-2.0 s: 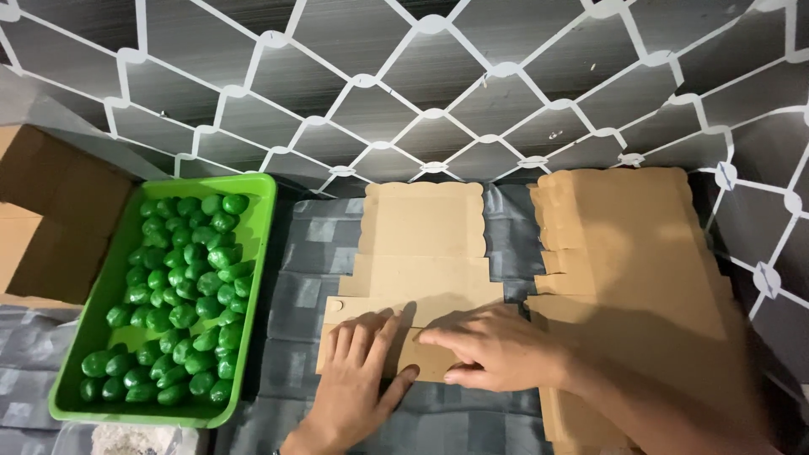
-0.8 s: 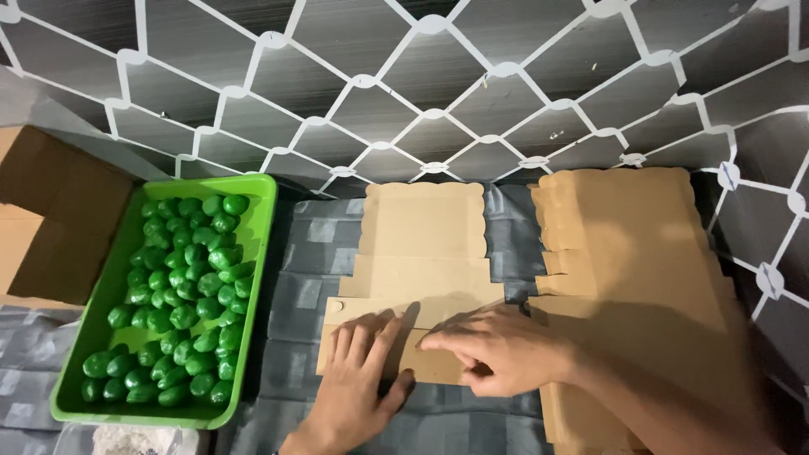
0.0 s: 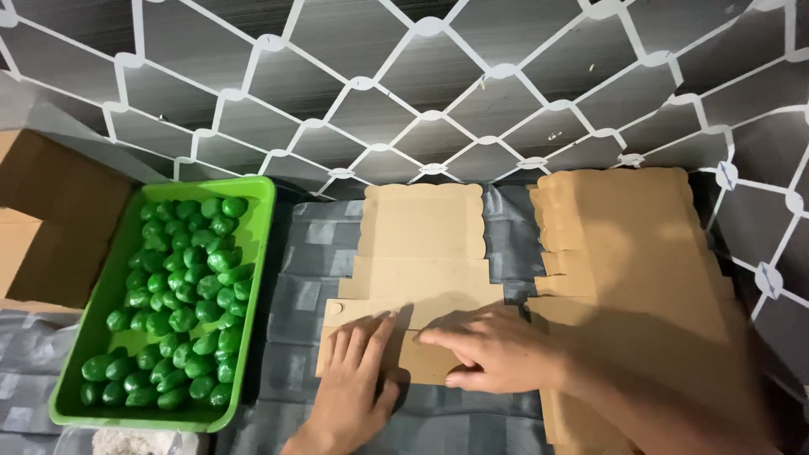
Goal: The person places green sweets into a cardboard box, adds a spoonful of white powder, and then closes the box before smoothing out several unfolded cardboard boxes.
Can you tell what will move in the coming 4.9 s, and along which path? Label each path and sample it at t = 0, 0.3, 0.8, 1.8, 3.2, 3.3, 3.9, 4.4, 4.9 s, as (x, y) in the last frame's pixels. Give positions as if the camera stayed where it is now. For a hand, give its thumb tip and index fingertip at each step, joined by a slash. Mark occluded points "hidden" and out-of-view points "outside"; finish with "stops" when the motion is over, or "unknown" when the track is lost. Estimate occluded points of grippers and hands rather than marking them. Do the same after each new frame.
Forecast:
left hand: (396, 377)/(394, 315) (392, 379)/(399, 316) (418, 373)/(402, 313) (412, 375)/(400, 317) (415, 372)/(400, 312) (390, 382)/(400, 315) (420, 370)/(402, 313) (407, 372)/(402, 314) (400, 371)/(399, 317)
right hand: (452, 378)/(424, 339) (455, 372)/(425, 338) (462, 373)/(426, 344) (461, 375)/(428, 347) (456, 377)/(430, 342) (467, 366)/(430, 346) (452, 378)/(428, 338) (465, 371)/(426, 349) (454, 374)/(426, 338)

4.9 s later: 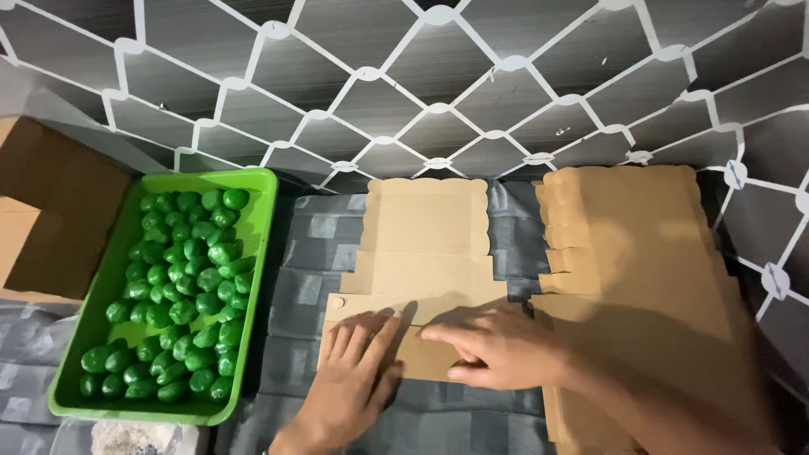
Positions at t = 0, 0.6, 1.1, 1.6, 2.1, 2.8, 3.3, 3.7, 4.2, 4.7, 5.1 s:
left hand: (402, 367)/(401, 314) (392, 375)/(402, 311) (403, 361)/(398, 309) (411, 375)/(401, 312) (404, 375)/(399, 312) (420, 376)/(404, 308) (430, 372)/(406, 304) (370, 373)/(404, 323) (364, 377)/(404, 326) (414, 368)/(401, 310) (417, 369)/(398, 309)
right hand: (456, 371)/(428, 334) (472, 365)/(427, 340) (451, 370)/(423, 325) (474, 362)/(425, 339) (453, 378)/(424, 331) (462, 364)/(424, 330) (452, 373)/(425, 327) (480, 361)/(427, 345) (479, 365)/(430, 349) (466, 373)/(428, 343) (472, 365)/(428, 345)

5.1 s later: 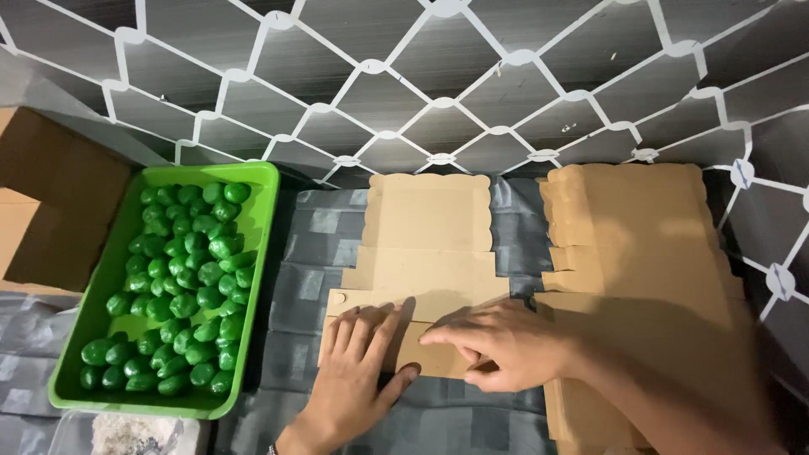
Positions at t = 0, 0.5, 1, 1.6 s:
left hand: (419, 367)/(400, 307) (418, 367)/(398, 304) (422, 365)/(400, 302) (398, 375)/(404, 308)
right hand: (474, 364)/(430, 343) (454, 365)/(430, 328) (469, 372)/(430, 339) (465, 353)/(431, 326)

